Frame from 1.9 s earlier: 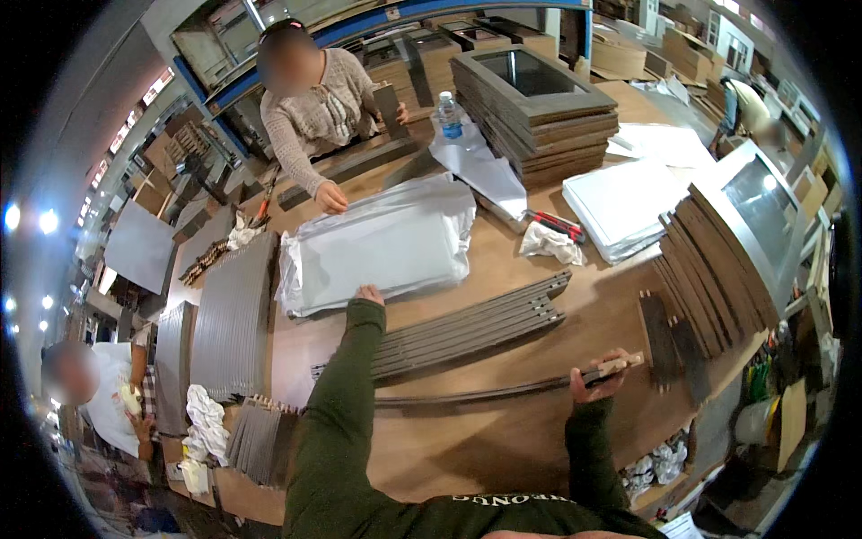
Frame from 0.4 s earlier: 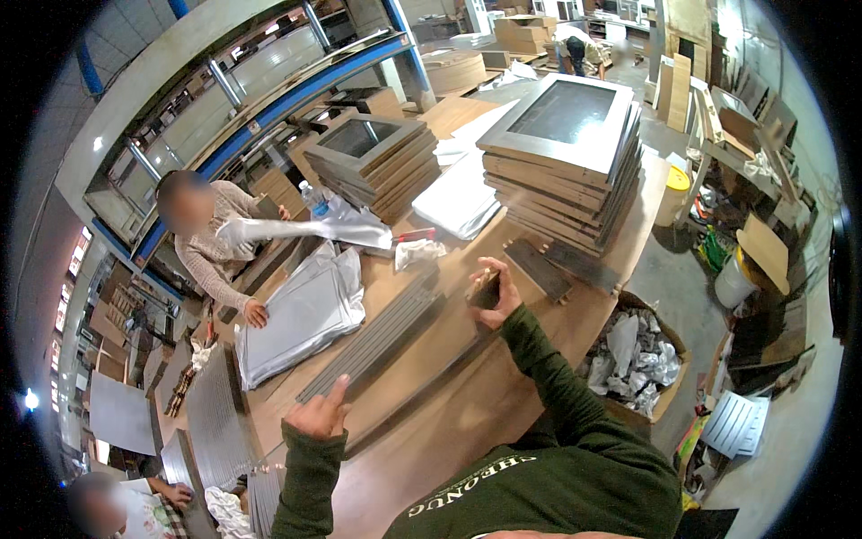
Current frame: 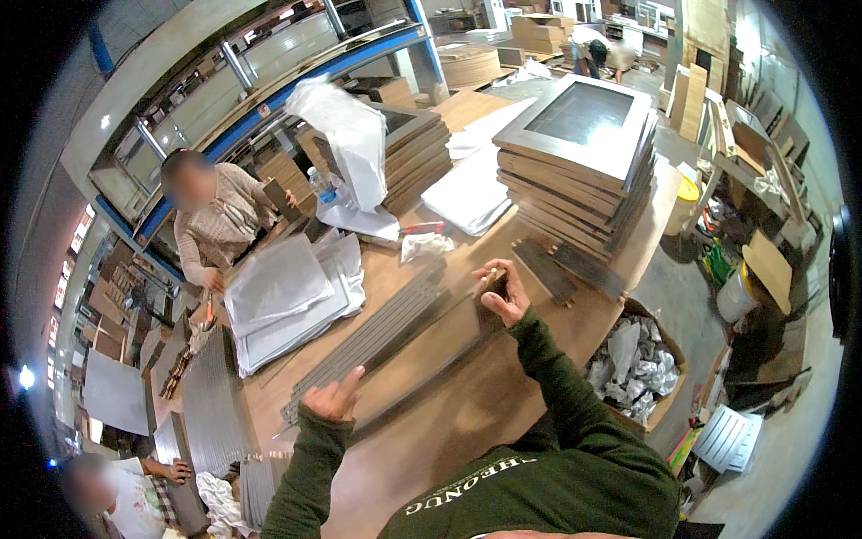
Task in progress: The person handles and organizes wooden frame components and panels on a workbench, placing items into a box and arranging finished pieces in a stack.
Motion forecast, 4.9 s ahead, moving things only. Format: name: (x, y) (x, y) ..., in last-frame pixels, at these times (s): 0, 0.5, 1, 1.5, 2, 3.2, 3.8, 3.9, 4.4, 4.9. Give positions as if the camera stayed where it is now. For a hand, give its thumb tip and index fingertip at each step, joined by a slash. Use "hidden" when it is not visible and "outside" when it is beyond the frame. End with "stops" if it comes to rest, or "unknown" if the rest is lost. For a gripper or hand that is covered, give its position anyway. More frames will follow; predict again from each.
clear glass pane: (418, 361) (421, 366) (400, 382) (425, 360) (425, 364) hidden (409, 349) (409, 353) (417, 357) (429, 348)
white paper sheet: (343, 135) (343, 135) (343, 135) (343, 135) (343, 135) (457, 363) (507, 449) (521, 437) (576, 422) (597, 419)
left hand: (354, 397)/(359, 370) (357, 401)/(353, 369) (306, 418)/(263, 393) (374, 379)/(354, 365) (375, 386)/(360, 388) (369, 376)/(351, 380) (370, 377)/(350, 377) (371, 377)/(350, 377) (366, 392)/(345, 391) (357, 371)/(335, 370)
right hand: (485, 295)/(489, 267) (428, 291)/(407, 221) (408, 363)/(389, 313) (393, 353)/(391, 317) (374, 187)/(376, 158) (577, 372)/(566, 346) (523, 471)/(525, 444) (530, 461)/(531, 437) (572, 436)/(584, 420) (604, 421)/(600, 427)

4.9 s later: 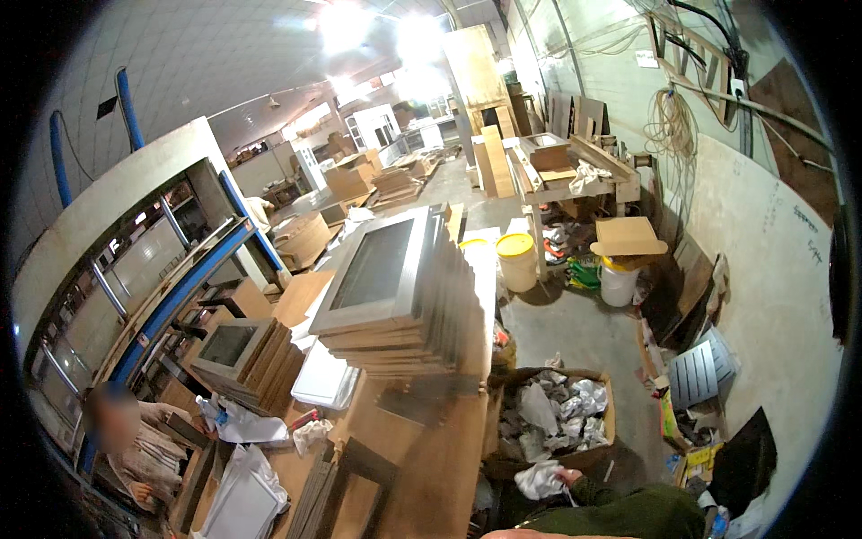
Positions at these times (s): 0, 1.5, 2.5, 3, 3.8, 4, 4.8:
short grey doweled rail: (369, 464) (378, 448) (381, 437) (379, 442) (385, 433) stops
clear glass pane: (356, 509) (345, 522) outside stops
right hand: (553, 474)/(558, 478) (356, 432)/(357, 397) (363, 408)/(366, 386) (359, 407)/(361, 392) (366, 406)/(367, 391) stops

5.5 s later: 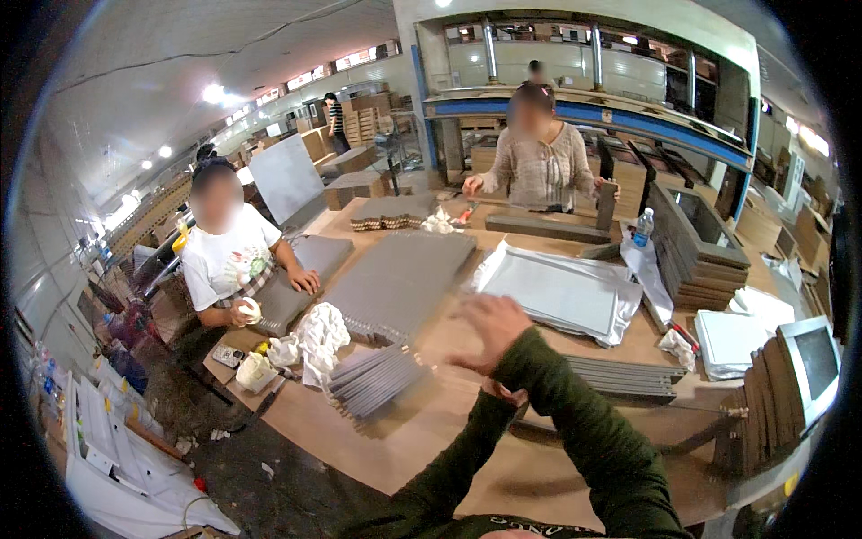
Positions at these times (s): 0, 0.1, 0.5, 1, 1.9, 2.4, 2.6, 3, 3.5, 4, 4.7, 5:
clear glass pane: (640, 424) (640, 424) (640, 424) (631, 424) (614, 423) (595, 440) (596, 461) (593, 469) (590, 441) (585, 427) (602, 429) (602, 429)
short grey doweled rail: (504, 393) (505, 393) (510, 391) (515, 389) (521, 426) (524, 447) stops
long grey frame rail: hidden hidden hidden hidden hidden hidden (593, 388) (601, 410) (643, 379) (683, 390) (670, 400) (656, 393)
left hand: (535, 378)/(514, 362) (541, 382)/(520, 364) (540, 397)/(519, 377) (545, 397)/(523, 375) (520, 385)/(516, 368) (493, 370)/(502, 377) (533, 388)/(531, 383) (532, 418)/(534, 392) (536, 386)/(555, 349) (595, 390)/(624, 356) (590, 421)/(633, 393) (568, 421)/(614, 395)
right hand: (458, 360)/(468, 315) (454, 379)/(466, 342) (459, 397)/(462, 359) (477, 361)/(478, 315) (475, 380)/(489, 353) (627, 437)/(661, 421) (628, 467)/(667, 465) (629, 473)/(667, 468) (635, 451)/(659, 439) (629, 439)/(653, 425) (749, 399)/(756, 388) (756, 392)/(759, 387)

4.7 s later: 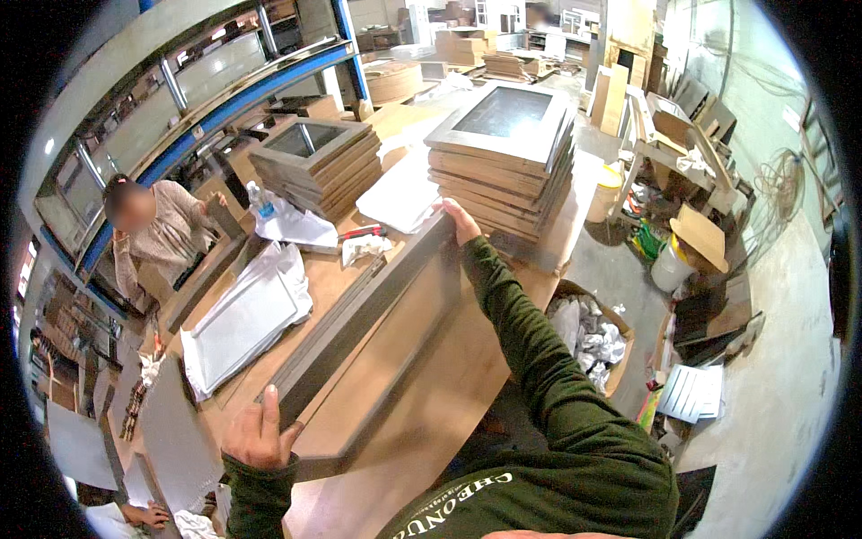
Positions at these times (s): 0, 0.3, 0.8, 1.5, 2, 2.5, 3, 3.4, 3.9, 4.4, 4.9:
long grey frame rail: (401, 381) (401, 381) (401, 381) (401, 381) (401, 381) (401, 381) (401, 381) (401, 381) (406, 392) (89, 239) (358, 299)
short grey doweled rail: (450, 276) (450, 276) (450, 276) (450, 276) (450, 276) hidden hidden hidden (491, 271) (323, 398) (290, 401)
clear glass pane: (377, 357) (377, 357) (377, 357) (377, 357) (377, 357) (377, 357) (377, 357) (377, 357) (370, 383) (242, 274) (376, 347)
short grey doweled rail: (315, 466) (315, 466) (315, 466) (279, 460) (276, 466) (272, 469) (273, 472) (279, 468) (274, 470) (317, 76) (450, 240)
long grey frame rail: (361, 307) (346, 317) (344, 322) (340, 338) (337, 335) (325, 358) (325, 358) (325, 358) (349, 343) (385, 244) (413, 346)
left hand: (292, 425)/(271, 387) (294, 435)/(276, 395) (292, 434)/(264, 398) (289, 442)/(271, 444) (289, 444)/(270, 449) (276, 453)/(265, 450) (281, 454)/(255, 454) (274, 460)/(262, 451) (327, 414)/(320, 406) (173, 324)/(131, 301) (359, 337)/(333, 304)
right hand: (438, 215)/(437, 201) (436, 204)/(438, 197) (397, 183)/(406, 166) (294, 435)/(277, 412) (294, 440)/(278, 407) (164, 447)/(122, 379) (245, 405)/(221, 345) (355, 264)/(357, 247) (376, 357)/(353, 311) (339, 337)/(346, 294) (454, 308)/(461, 282)

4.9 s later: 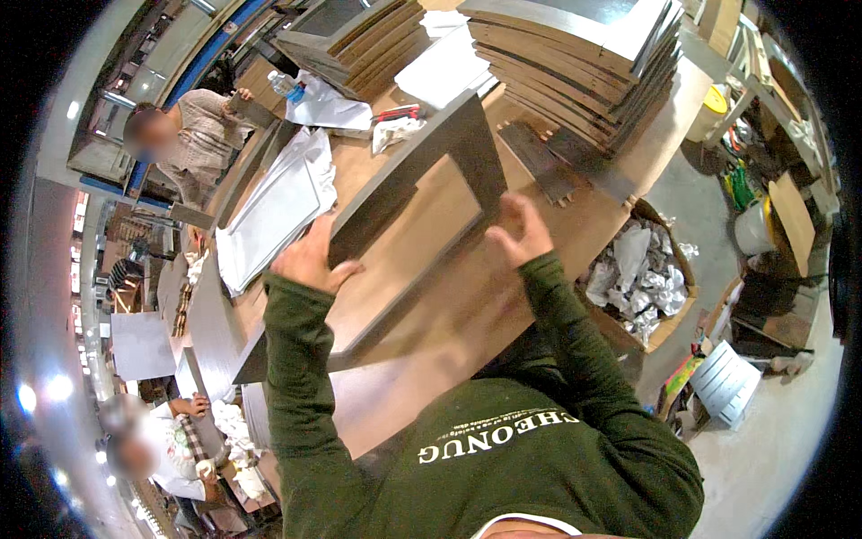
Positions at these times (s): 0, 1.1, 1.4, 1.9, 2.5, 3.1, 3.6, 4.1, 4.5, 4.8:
long grey frame rail: (370, 209) (375, 208) (310, 187) (400, 261) (474, 318) (609, 33) (632, 33) (622, 18) stops
short grey doweled rail: (256, 357) (249, 364) (234, 358) (275, 403) (315, 246) (398, 72) (515, 37) (516, 22) stops
clear glass pane: (397, 256) (385, 256) (347, 253) (377, 279) (406, 304) outside outside outside stops
short grey doweled rail: (480, 155) (479, 158) (452, 102) (476, 181) (475, 204) hidden outside outside stops
long grey frame rail: (411, 290) (395, 289) (366, 282) (394, 307) (353, 274) outside outside outside stops
long grey frame rail: hidden hidden hidden hidden hidden hidden hidden (351, 270) (358, 274) (395, 249)
left hand: (354, 267)/(323, 229) (340, 283)/(306, 256) (265, 328)/(221, 295) (340, 334)/(319, 317) (334, 327)/(341, 310) (414, 129)/(429, 128) (431, 273)/(419, 265) (346, 279)/(336, 276) (363, 302)/(335, 287) (363, 306)/(336, 298)
right hand: (486, 235)/(504, 199) (489, 208)/(518, 174) (434, 179)/(466, 126) (443, 297)/(459, 241) (464, 339)/(466, 279) outside (596, 12)/(602, 3) (582, 183)/(601, 170) (538, 265)/(548, 248) (527, 303)/(539, 288)

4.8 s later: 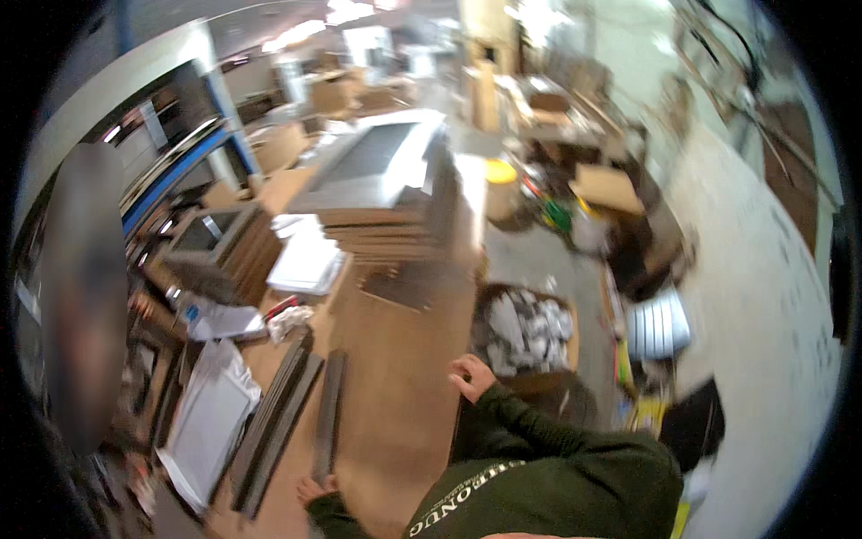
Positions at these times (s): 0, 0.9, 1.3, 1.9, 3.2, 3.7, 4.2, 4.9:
long grey frame rail: (329, 415) (522, 286) (501, 335) (520, 259) (557, 271) (546, 333) (524, 304) (509, 331)
crumpled white paper scraps: (525, 331) (525, 331) (520, 326) (521, 337) (521, 337) (525, 327) (536, 316) (536, 316)
left hand: (327, 474)/(300, 477) (517, 285)/(511, 271) (503, 348)/(497, 345) (503, 257)/(504, 253) (543, 262)/(540, 260) (539, 334)/(538, 331) (518, 300)/(514, 300) (500, 330)/(496, 331)
right hand: (450, 380)/(451, 368) (521, 297)/(499, 307) (617, 416)/(618, 414) (609, 364)/(611, 365) (624, 407)/(625, 410) (626, 399)/(627, 402) (620, 401)/(621, 403) (615, 394)/(616, 396)

